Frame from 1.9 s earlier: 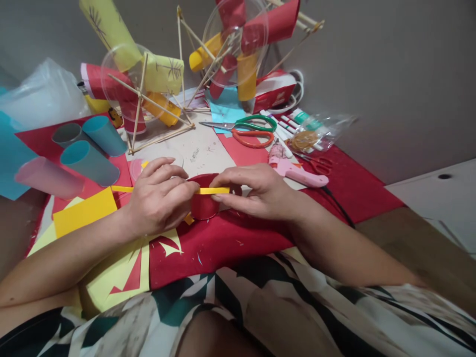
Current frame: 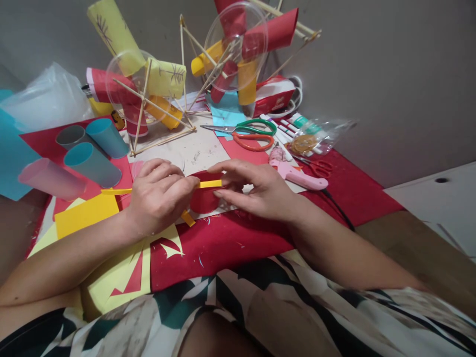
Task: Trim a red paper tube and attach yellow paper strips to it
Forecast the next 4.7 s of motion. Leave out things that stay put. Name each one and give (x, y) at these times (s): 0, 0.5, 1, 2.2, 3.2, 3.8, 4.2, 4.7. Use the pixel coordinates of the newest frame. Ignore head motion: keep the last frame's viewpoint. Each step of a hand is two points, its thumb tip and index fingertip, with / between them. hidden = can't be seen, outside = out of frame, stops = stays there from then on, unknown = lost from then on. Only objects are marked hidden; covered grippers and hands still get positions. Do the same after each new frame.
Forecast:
red paper tube: (205, 196) (205, 193) (204, 194) (204, 188) (204, 184) (205, 188) (207, 187) (205, 182)
folded yellow paper strip: (165, 188) (165, 185) (173, 181) (183, 201) (165, 176) (166, 172) (170, 172) (174, 177)
left hand: (194, 186)/(197, 187) (195, 187)/(199, 184) (195, 186)/(202, 182) (203, 202)/(204, 197) (181, 178)/(185, 167) (186, 182)/(194, 174) (200, 193)/(204, 186) (206, 196)/(205, 188)
right hand: (216, 194)/(206, 177) (218, 192)/(209, 180) (218, 192)/(209, 173) (214, 199)/(212, 198) (216, 192)/(215, 198) (215, 195)/(215, 195) (219, 192)/(213, 179) (223, 190)/(216, 182)

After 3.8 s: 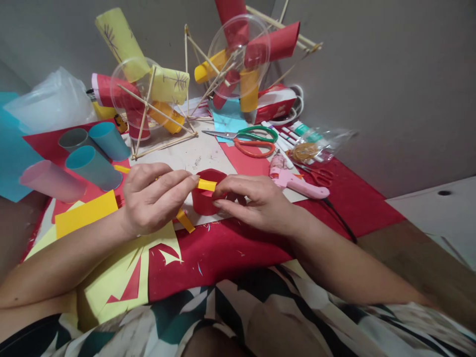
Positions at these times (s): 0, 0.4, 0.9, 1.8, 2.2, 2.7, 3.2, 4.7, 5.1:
red paper tube: (207, 195) (209, 194) (207, 189) (210, 192) (212, 192) (207, 190) (213, 192) (216, 197) (213, 201)
folded yellow paper strip: (168, 178) (172, 178) (175, 183) (173, 182) (177, 186) (176, 193) (182, 196) (180, 207) (181, 205)
left hand: (187, 188)/(196, 181) (201, 200)/(206, 193) (207, 203)/(206, 196) (204, 199)/(209, 194) (205, 201)/(203, 198) (203, 199)/(202, 198) (205, 204)/(206, 201) (206, 212)/(207, 201) (204, 211)/(201, 206)
right hand: (216, 202)/(216, 203) (220, 200)/(215, 187) (225, 198)/(217, 190) (219, 198)/(219, 200) (221, 196)/(222, 203) (222, 198)/(221, 201) (220, 201)/(216, 203) (221, 207)/(219, 213) (221, 210)/(220, 216)

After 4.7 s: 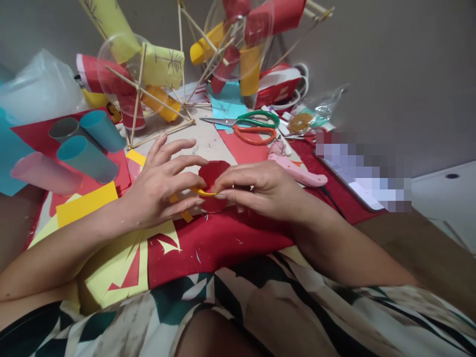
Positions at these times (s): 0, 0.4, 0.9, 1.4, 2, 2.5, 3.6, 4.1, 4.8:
folded yellow paper strip: (176, 196) (176, 195) (188, 191) (186, 194) (187, 196) (190, 199) (190, 204) (196, 203) (194, 208)
left hand: (202, 201)/(203, 190) (200, 200)/(198, 195) (198, 204)/(195, 191) (200, 210)/(194, 195) (198, 195)/(205, 194) (200, 198)/(201, 198) (205, 204)/(202, 201) (199, 201)/(194, 200) (184, 220)/(200, 204)
right hand: (217, 195)/(216, 201) (217, 198)/(216, 204) (220, 194)/(221, 199) (221, 194)/(220, 200) (222, 195)/(223, 201) (222, 195)/(223, 202) (223, 197)/(218, 205) (225, 199)/(223, 208) (223, 206)/(217, 210)

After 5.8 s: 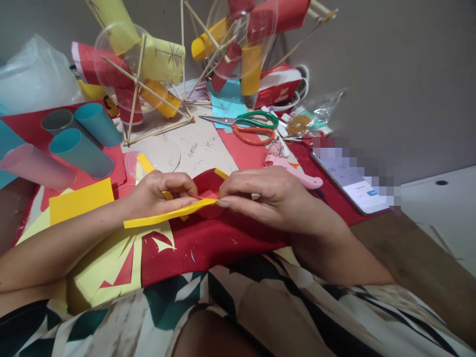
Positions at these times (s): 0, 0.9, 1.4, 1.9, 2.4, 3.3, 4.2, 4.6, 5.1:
red paper tube: (209, 190) (208, 201) (208, 202) (203, 203) (196, 203) (195, 216) (203, 205) stops
folded yellow paper strip: (189, 209) (189, 195) (190, 193) (189, 186) (183, 175) (191, 203) (204, 206) (205, 210) (206, 201)
left hand: (197, 204)/(195, 204) (199, 206)/(196, 199) (194, 204)/(193, 195) (190, 196)/(197, 175) (161, 167)/(164, 145) (201, 218)/(203, 202) (196, 210)/(199, 207) (198, 210)/(201, 209) (195, 208)/(195, 200)
right hand: (219, 202)/(221, 206) (221, 194)/(227, 204) (223, 195)/(232, 207) (223, 197)/(230, 210) (222, 198)/(228, 210) (216, 206)/(213, 214) (212, 213)/(213, 216) (210, 219)/(214, 221) (212, 210)/(208, 207)

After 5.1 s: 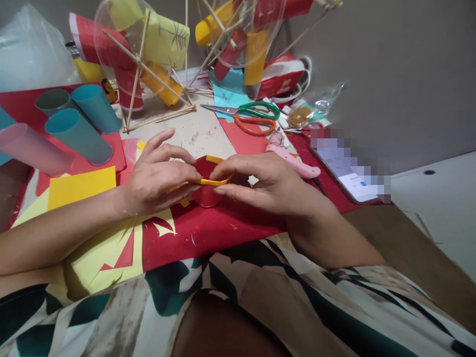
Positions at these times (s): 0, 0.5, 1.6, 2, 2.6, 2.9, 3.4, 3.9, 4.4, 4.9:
red paper tube: (207, 183) (210, 182) (210, 179) (211, 181) (213, 176) (212, 177) (213, 177) stops
folded yellow paper strip: (210, 182) (210, 186) (214, 191) (210, 188) (206, 184) (206, 184) (208, 184) (209, 185) stops
left hand: (198, 189)/(198, 182) (200, 197)/(198, 192) (200, 195)/(206, 195) (202, 195)/(201, 188) (209, 211)/(219, 165) (202, 197)/(210, 171) (203, 195)/(213, 169) (207, 194)/(210, 171) (210, 196)/(211, 175) (208, 192)/(207, 178)
right hand: (216, 190)/(212, 188) (217, 190)/(214, 192) (216, 195)/(214, 199) (220, 187)/(219, 190) (220, 186)/(217, 190) (221, 186)/(218, 191) (222, 185)/(223, 192) (223, 188)/(223, 195) (220, 189)/(215, 195) (221, 187)/(210, 189)

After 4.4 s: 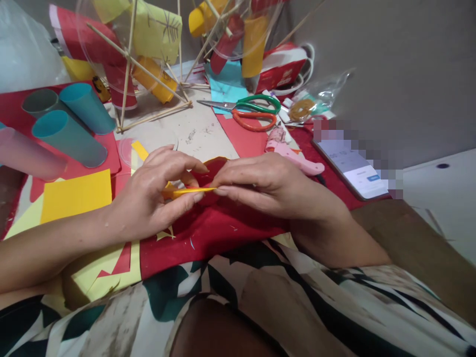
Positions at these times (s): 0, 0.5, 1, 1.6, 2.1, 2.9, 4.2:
folded yellow paper strip: (205, 189) (208, 187) (210, 189) (214, 190) stops
left hand: (206, 201)/(207, 178) (204, 196)/(203, 181) (201, 193)/(197, 191) (205, 200)/(203, 188) (199, 199)/(201, 188) (194, 195)/(199, 196) (207, 199)/(209, 187)
right hand: (217, 193)/(212, 199) (218, 191)/(207, 192) (218, 193)/(216, 200) (215, 197)/(222, 199) (213, 196)/(212, 196) (214, 196)/(215, 198) (213, 198)/(208, 195)

